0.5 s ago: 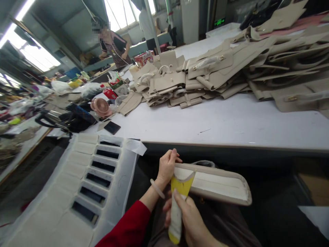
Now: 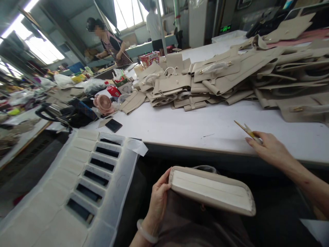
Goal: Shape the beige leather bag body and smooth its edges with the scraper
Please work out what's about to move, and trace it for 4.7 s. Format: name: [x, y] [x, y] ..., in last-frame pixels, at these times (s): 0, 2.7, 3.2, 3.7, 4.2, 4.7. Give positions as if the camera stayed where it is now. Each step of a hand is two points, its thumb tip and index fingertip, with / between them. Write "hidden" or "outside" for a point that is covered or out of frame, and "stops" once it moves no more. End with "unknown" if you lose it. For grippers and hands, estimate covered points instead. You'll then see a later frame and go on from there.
beige leather bag body: [212, 191] [209, 185] [209, 185] [209, 185] [208, 177] [209, 179]
beige studded base panel: hidden hidden outside [209, 201] [208, 186] [209, 186]

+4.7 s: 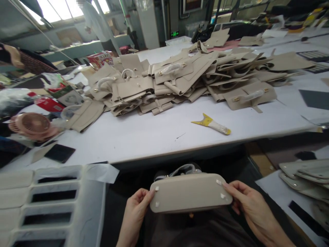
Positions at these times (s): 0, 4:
left hand: [154, 189]/[149, 202] [157, 195]/[151, 194]
right hand: [224, 183]/[227, 193] [222, 182]/[225, 185]

